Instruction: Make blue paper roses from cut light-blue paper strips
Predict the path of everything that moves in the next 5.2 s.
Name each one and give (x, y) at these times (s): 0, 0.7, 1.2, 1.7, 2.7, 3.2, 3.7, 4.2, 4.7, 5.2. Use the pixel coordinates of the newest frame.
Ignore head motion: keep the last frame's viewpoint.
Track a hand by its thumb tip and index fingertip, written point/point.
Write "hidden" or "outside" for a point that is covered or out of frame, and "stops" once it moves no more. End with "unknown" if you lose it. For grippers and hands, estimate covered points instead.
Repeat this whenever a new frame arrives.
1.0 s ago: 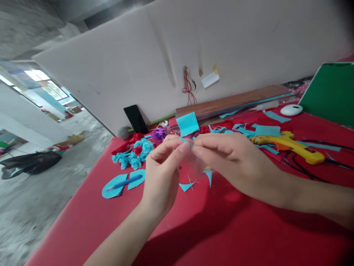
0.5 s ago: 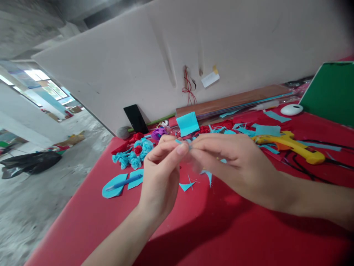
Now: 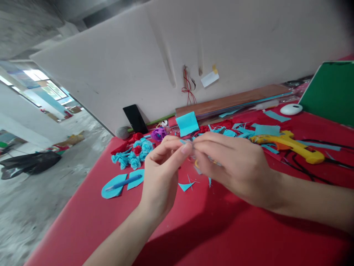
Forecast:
thin wire stem with blue paper tip: (192, 145) (189, 150) (191, 142) (210, 170) (189, 145) (182, 154) (178, 161) (185, 181) stops
left hand: (190, 144)/(192, 155) (185, 148)/(185, 149) (179, 138)/(188, 146) (185, 141)/(185, 159) (188, 145)/(186, 154) (155, 146)/(153, 151) (153, 167)/(152, 164) (154, 168)/(155, 164) (155, 167)/(154, 163) (156, 168)/(154, 167)
right hand: (199, 152)/(198, 164) (196, 159)/(199, 172) (201, 147)/(199, 158) (192, 143)/(192, 174) (197, 151)/(202, 163) (190, 155)/(192, 168) (183, 164)/(184, 177) (162, 174)/(163, 173) stops

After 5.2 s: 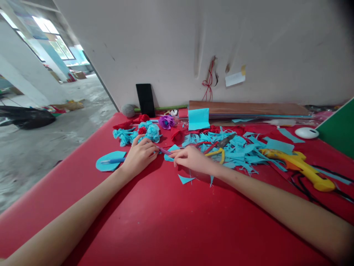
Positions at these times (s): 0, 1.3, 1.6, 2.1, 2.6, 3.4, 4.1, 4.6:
thin wire stem with blue paper tip: (190, 174) (224, 152) (253, 133) (261, 130) (246, 139) (251, 135) (255, 142) (254, 139)
small light-blue paper petal: hidden (220, 147) (246, 138) (259, 125) (250, 137) (248, 133) (244, 136) (245, 135)
purple pen: (165, 151) hidden hidden hidden (233, 143) stops
left hand: (159, 153)/(157, 152) (209, 147)/(224, 132) (252, 122)/(247, 118) (257, 122)/(256, 126) (264, 121)/(256, 140) (241, 116)/(237, 131) (243, 134)/(256, 136) (247, 135)/(252, 138)
right hand: (170, 161)/(169, 161) (237, 158)/(242, 183) (270, 146)/(267, 171) (272, 143)/(263, 164) (258, 151)/(263, 177) (259, 145)/(261, 154) (260, 152)/(252, 147) (257, 143)/(257, 154)

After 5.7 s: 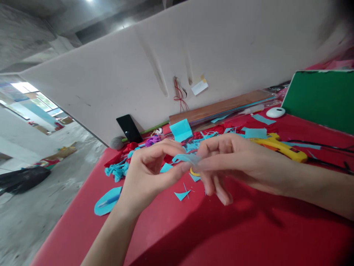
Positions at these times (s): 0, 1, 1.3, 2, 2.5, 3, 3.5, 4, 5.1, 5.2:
thin wire stem with blue paper tip: (196, 165) (194, 163) (193, 167) (212, 184) (204, 184) (198, 161) (195, 158) (194, 157) (208, 174) (213, 179)
small light-blue paper petal: (186, 159) (187, 163) (185, 167) (199, 186) (192, 182) (189, 160) (186, 157) (184, 157) (188, 172) (191, 178)
left hand: (189, 164)/(189, 166) (190, 168)/(192, 168) (187, 168)/(193, 172) (182, 182)/(194, 194) (196, 183)/(207, 187) (193, 165)/(197, 163) (191, 158)/(190, 158) (188, 161)/(186, 161) (191, 172)/(200, 171) (192, 178)/(202, 180)
right hand: (197, 165)/(204, 173) (197, 169)/(202, 175) (200, 169)/(202, 177) (201, 180)/(202, 194) (200, 179)/(201, 190) (203, 171)/(204, 176) (196, 167)/(198, 165) (199, 155)/(194, 168) (199, 168)/(201, 184) (202, 176)/(204, 189)

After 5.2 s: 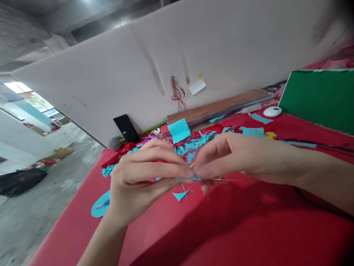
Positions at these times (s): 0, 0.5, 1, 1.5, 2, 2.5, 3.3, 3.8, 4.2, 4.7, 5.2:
thin wire stem with blue paper tip: (209, 180) (197, 174) (186, 157) (180, 156) (183, 159) (199, 182) (195, 180) (194, 178) (189, 164) (189, 161) (193, 175)
small light-blue paper petal: (188, 179) (185, 173) (174, 156) (171, 155) (173, 158) (191, 180) (186, 178) (183, 177) (180, 163) (180, 160) hidden
left hand: (189, 178)/(198, 180) (186, 173)/(196, 175) (174, 161)/(182, 156) (174, 159)/(179, 155) (171, 162)/(180, 159) (177, 179)/(187, 184) (186, 180)/(192, 179) (189, 184)/(190, 178) (187, 166)/(189, 169) (186, 162)/(187, 168) (188, 174)/(197, 176)
right hand: (198, 177)/(200, 189) (196, 173)/(199, 185) (192, 159)/(201, 177) (199, 164)/(184, 170) (188, 164)/(187, 179) (195, 177)/(194, 190) (196, 175)/(201, 190) (197, 179)/(202, 193) (199, 169)/(197, 177) (192, 167)/(195, 170) (195, 170)/(195, 186)

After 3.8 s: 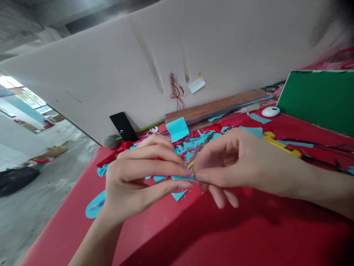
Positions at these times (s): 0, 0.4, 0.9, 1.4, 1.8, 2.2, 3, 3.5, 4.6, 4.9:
thin wire stem with blue paper tip: (195, 179) (190, 164) (190, 160) (194, 176) (197, 185) (189, 170) (190, 169) (191, 163) (181, 168) (178, 195)
small light-blue paper petal: (184, 178) (180, 162) (180, 160) hidden hidden hidden hidden hidden hidden hidden
left hand: (190, 186)/(191, 179) (188, 166)/(189, 170) (186, 162)/(188, 168) (189, 175)/(199, 177) (186, 182)/(197, 191) (182, 172)/(196, 171) (185, 172)/(189, 171) (185, 166)/(188, 170) (146, 176)/(147, 179) (147, 179)/(145, 178)
right hand: (198, 180)/(203, 195) (200, 170)/(198, 177) (193, 167)/(196, 170) (196, 171)/(197, 187) (197, 181)/(194, 193) (193, 173)/(195, 183) (206, 168)/(199, 173) (197, 166)/(189, 161) (190, 165)/(193, 176) (186, 186)/(187, 197)

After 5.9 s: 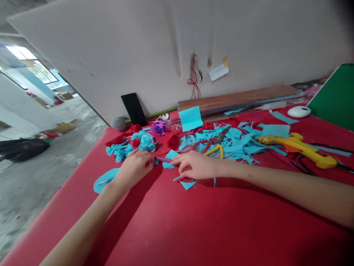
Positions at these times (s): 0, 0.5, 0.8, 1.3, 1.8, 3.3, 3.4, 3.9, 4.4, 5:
thin wire stem with blue paper tip: (178, 178) (178, 178) (176, 175) (176, 177) (177, 177) (178, 176) (178, 176) (173, 163) (201, 177) (246, 140)
small light-blue paper petal: hidden hidden hidden hidden (156, 161) (154, 162) (155, 162) (154, 155) (197, 165) (240, 144)
left hand: (156, 163)/(153, 160) (154, 163)/(152, 161) (157, 165)/(157, 163) (157, 163)/(156, 160) (157, 162)/(157, 159) (151, 163)/(151, 163) (151, 163)/(152, 163) (153, 154)/(151, 155) (193, 156)/(200, 158) (214, 124)/(223, 127)
right hand: (181, 175)/(182, 181) (182, 174)/(183, 181) (181, 171)/(181, 178) (180, 173)/(181, 181) (180, 173)/(181, 180) (182, 173)/(183, 180) (182, 172)/(183, 180) (178, 161)/(175, 166) (212, 172)/(215, 186) (263, 145)/(262, 165)

